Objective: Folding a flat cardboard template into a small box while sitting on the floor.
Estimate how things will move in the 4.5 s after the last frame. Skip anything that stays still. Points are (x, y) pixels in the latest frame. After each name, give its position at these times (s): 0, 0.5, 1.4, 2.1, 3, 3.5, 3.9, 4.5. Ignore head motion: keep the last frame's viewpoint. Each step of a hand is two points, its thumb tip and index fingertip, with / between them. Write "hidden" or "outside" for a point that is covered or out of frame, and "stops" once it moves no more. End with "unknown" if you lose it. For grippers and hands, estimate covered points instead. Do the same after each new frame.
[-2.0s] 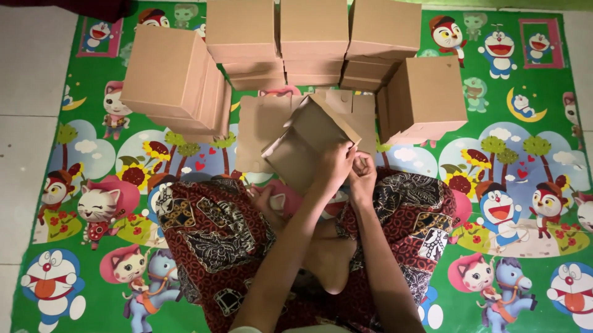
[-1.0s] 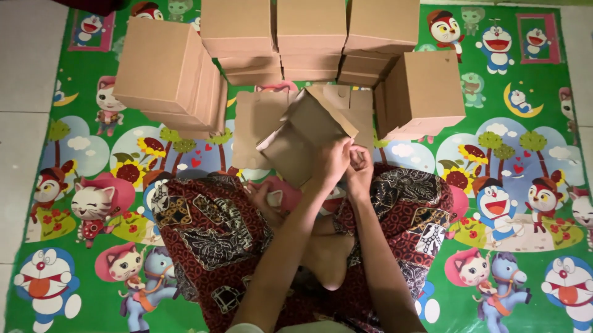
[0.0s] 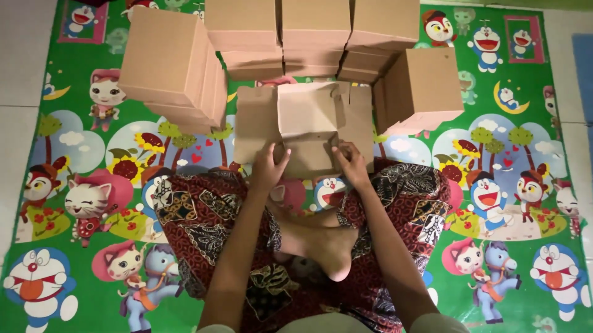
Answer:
small brown cardboard box: (309, 131) (307, 137) (305, 137) (310, 137) (311, 158) stops
left hand: (288, 153)/(277, 142) (281, 155)/(279, 151) (286, 163)/(274, 136) (281, 113)/(279, 99) (281, 172)/(280, 155) (287, 178)/(283, 157) (283, 180)/(289, 158) (282, 178)/(288, 161)
right hand: (333, 148)/(338, 147) (331, 147)/(336, 147) (329, 98)/(339, 91) (344, 111)/(347, 92) (343, 176)/(338, 154) (341, 170)/(342, 152) (347, 170)/(346, 149) (344, 169)/(336, 153)

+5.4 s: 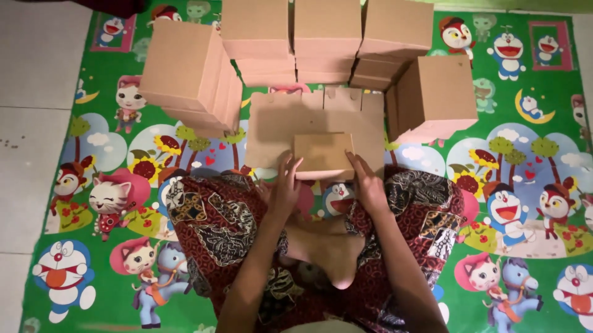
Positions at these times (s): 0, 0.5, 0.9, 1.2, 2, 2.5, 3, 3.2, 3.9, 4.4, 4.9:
small brown cardboard box: (323, 155) (321, 152) (322, 153) (322, 153) (320, 155) (322, 155) (324, 154) (322, 155) (323, 158) (338, 79) outside
left hand: (298, 183)/(302, 156) (303, 179)/(295, 153) (304, 171)/(296, 155) (306, 172)/(296, 155) (306, 172)/(295, 155) (302, 171)/(290, 152) (301, 172)/(291, 157) (301, 169)/(291, 160) (303, 173)/(289, 162) (221, 124)/(215, 114) (222, 154)/(215, 141)
right hand: (357, 176)/(347, 152) (358, 167)/(352, 160) (347, 169)/(348, 170) (348, 169)/(349, 170) (347, 171)/(351, 173) (349, 172)/(351, 172) (349, 172)/(351, 171) (350, 170)/(352, 167) (352, 178)/(365, 152) (357, 103)/(366, 88) (284, 6)/(298, 15)

